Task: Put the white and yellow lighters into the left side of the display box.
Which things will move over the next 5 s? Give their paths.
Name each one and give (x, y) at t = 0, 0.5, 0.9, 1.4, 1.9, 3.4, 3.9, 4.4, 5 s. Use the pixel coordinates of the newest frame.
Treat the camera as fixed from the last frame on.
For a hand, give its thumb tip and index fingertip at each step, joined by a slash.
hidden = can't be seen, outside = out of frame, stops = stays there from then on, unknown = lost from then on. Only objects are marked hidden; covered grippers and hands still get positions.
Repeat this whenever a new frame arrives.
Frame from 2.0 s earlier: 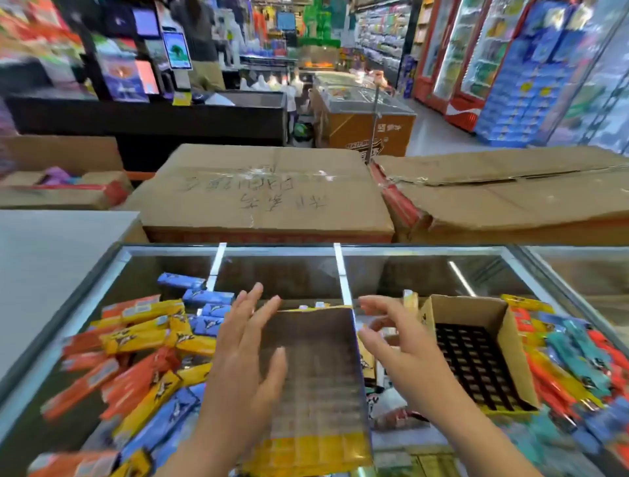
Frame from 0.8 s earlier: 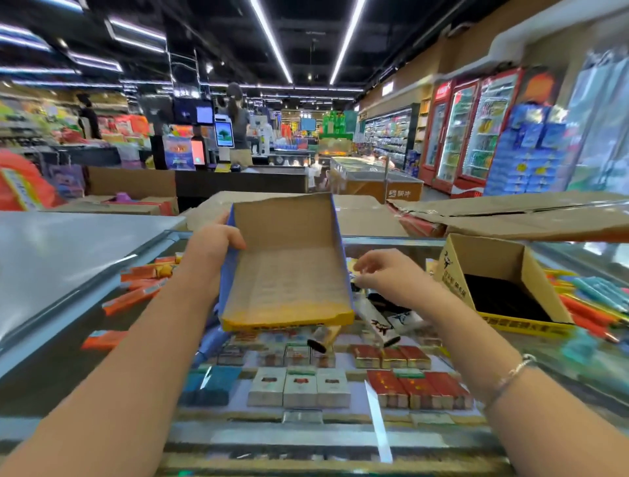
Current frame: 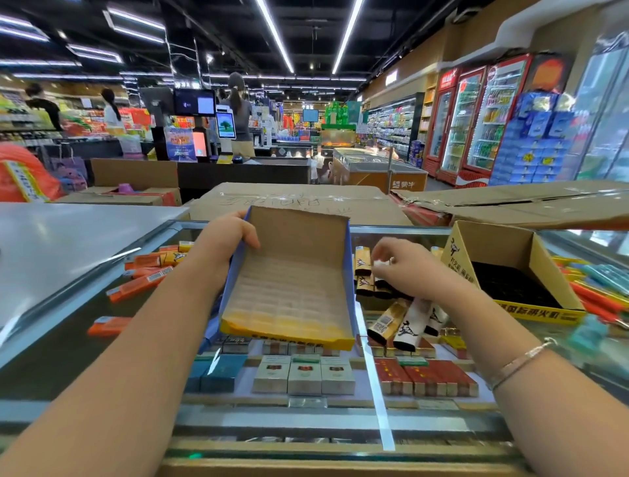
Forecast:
blue and yellow cardboard display box: (293, 280) (305, 282) (312, 295) (309, 296) (321, 301) (312, 333) (311, 322) (322, 309) (321, 309)
yellow lighter: hidden hidden hidden hidden (379, 206) (271, 252) (277, 258) (279, 258) (285, 262)
white lighter: hidden hidden hidden hidden (406, 224) (384, 252) (381, 257) (389, 251) (387, 251)
yellow lighter: hidden hidden hidden hidden (414, 268) (411, 291) (407, 295) hidden hidden
left hand: (250, 249)/(268, 226) (263, 253)/(274, 231) (276, 246)/(282, 236) (269, 236)/(283, 218) (290, 224)/(296, 219) (285, 224)/(279, 223) (292, 227)/(286, 220) (296, 243)/(284, 229) (302, 236)/(295, 231)
right hand: (368, 263)/(365, 259) (363, 276)/(367, 250) (386, 270)/(377, 249) (356, 276)/(355, 261) (363, 215)/(361, 207) (361, 264)/(357, 249) (361, 264)/(357, 251) (371, 252)/(363, 243) (374, 251)/(364, 245)

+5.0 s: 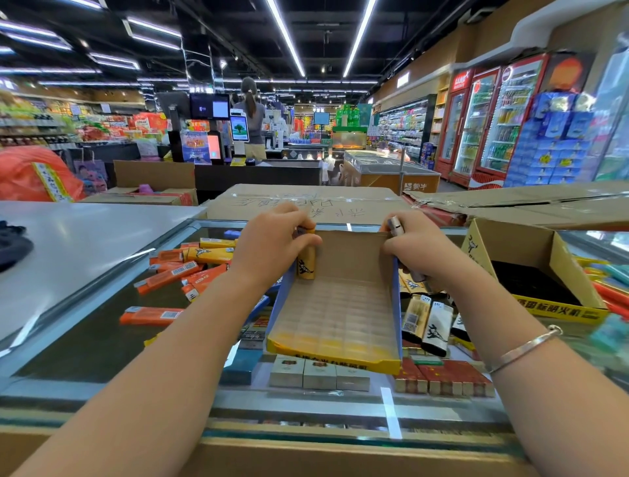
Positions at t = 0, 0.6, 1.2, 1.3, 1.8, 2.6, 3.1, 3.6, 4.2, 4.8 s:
white lighter: (404, 248) (405, 248) (386, 239) (373, 246) (355, 230) (334, 260) (322, 258) stops
yellow lighter: hidden hidden hidden hidden hidden hidden hidden hidden (360, 254) (330, 245)
left hand: (320, 233)/(313, 228) (309, 239)/(316, 236) (330, 212)/(332, 202) (343, 214)/(346, 203) (347, 223)/(349, 211) (346, 248)/(329, 236) (347, 242)/(323, 237) (331, 236)/(323, 238) (359, 238)/(360, 228) (325, 235)/(341, 207)
right hand: (391, 248)/(381, 242) (390, 248)/(381, 241) (340, 213)/(352, 233) (323, 247)/(339, 252) (328, 261)/(340, 239) (365, 233)/(368, 237) (364, 235)/(366, 240) (384, 228)/(375, 223) (370, 254)/(359, 217) (354, 227)/(361, 202)

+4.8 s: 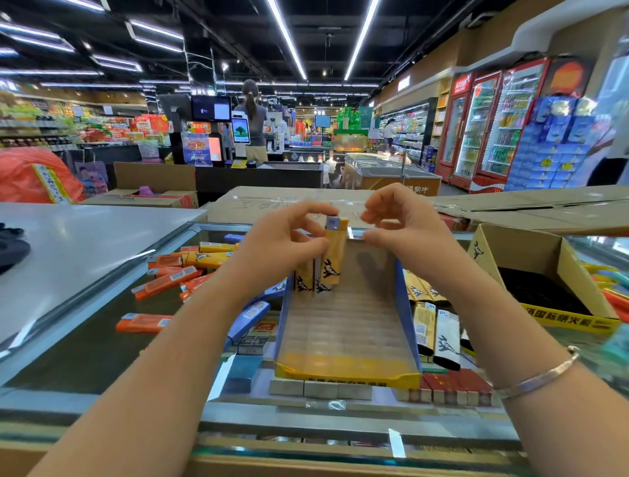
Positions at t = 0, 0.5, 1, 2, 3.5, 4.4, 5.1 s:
yellow lighter: (333, 252) (306, 266) (305, 268) (306, 273) (306, 273) hidden hidden
yellow lighter: hidden hidden hidden hidden (359, 245) (310, 272) (306, 279)
white lighter: hidden hidden hidden hidden (405, 286) (402, 264) (386, 261)
yellow lighter: hidden hidden hidden hidden (373, 230) (395, 210) (404, 215)
left hand: (328, 241)/(345, 213) (306, 244)/(312, 238) (303, 244)/(306, 242) (313, 265)/(315, 236) (339, 223)/(344, 220) (315, 251)/(322, 244) (346, 235)/(345, 240)
right hand: (358, 233)/(365, 207) (359, 253)/(356, 240) (359, 249)/(355, 240) (390, 277)/(417, 267) (342, 248)/(340, 217) (370, 206)/(368, 198) (369, 215)/(380, 190)

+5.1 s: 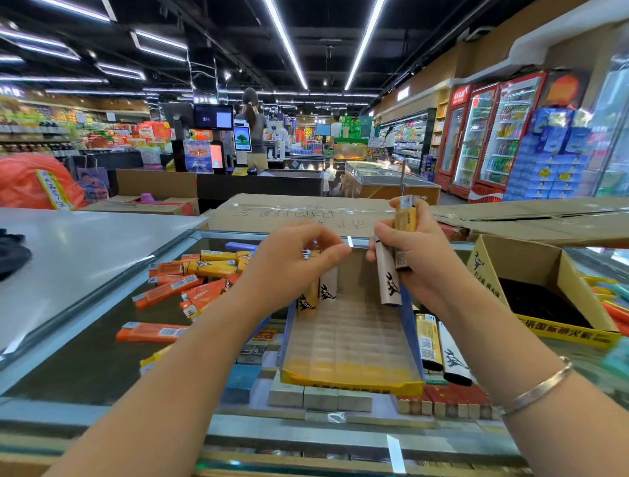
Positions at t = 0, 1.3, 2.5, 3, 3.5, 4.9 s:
white lighter: (387, 272) (330, 277) (329, 282) stops
yellow lighter: (405, 226) (413, 238) (361, 254) (338, 255) (312, 282) (309, 290)
left hand: (349, 246)/(347, 250) (342, 257)/(349, 245) (356, 244)/(354, 252) (327, 231)/(334, 221) (309, 257)/(326, 244) (315, 300)/(319, 245)
right hand: (370, 226)/(382, 201) (390, 220)/(390, 221) (347, 274)/(340, 246) (337, 256)/(343, 217) (386, 259)/(366, 248) (425, 291)/(466, 293)

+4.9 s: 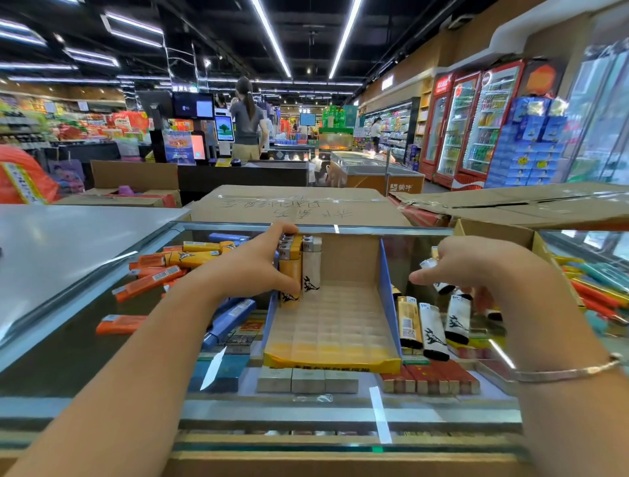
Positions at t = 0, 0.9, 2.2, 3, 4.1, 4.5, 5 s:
white lighter: (432, 331) hidden (427, 259) (322, 260) (318, 268) (315, 275) (315, 275)
yellow lighter: (409, 322) (441, 319) (458, 252) (377, 259) (383, 255) (388, 243) (351, 255)
white lighter: (458, 317) hidden (441, 214) (377, 217) (397, 219) (407, 208) (367, 232)
left hand: (300, 287)/(302, 232) (304, 288)/(302, 233) (319, 283)/(308, 231) (336, 238)/(346, 230) (335, 254)/(320, 241) (330, 237)/(326, 244) (357, 256)/(350, 246)
right hand: (407, 274)/(445, 275) (406, 302)/(405, 278) (397, 223)/(408, 201) (334, 225)/(353, 205) (363, 212)/(379, 204) (369, 191)/(387, 194) (342, 200)/(350, 203)

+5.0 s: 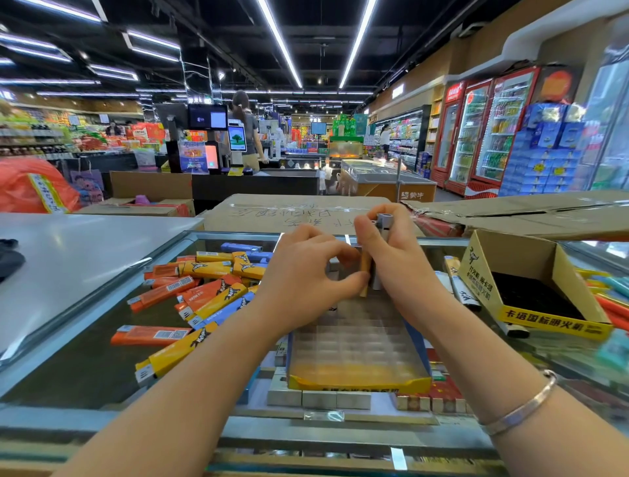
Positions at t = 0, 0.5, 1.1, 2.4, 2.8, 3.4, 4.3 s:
yellow lighter: (365, 269) (337, 243) (310, 280) (305, 298) stops
white lighter: (381, 246) (386, 247) (394, 251) (369, 260) (355, 266) (329, 282) (326, 286)
left hand: (370, 270)/(363, 260) (347, 242)/(350, 228) (324, 274)/(335, 253) (340, 241)/(340, 233) (351, 246)/(346, 247) (331, 252)/(341, 244) (339, 286)/(341, 256)
right hand: (356, 213)/(363, 217) (380, 206)/(372, 209) (387, 215)/(378, 211) (359, 271)/(337, 219) (331, 277)/(330, 207) (374, 266)/(362, 243) (373, 259)/(361, 244)

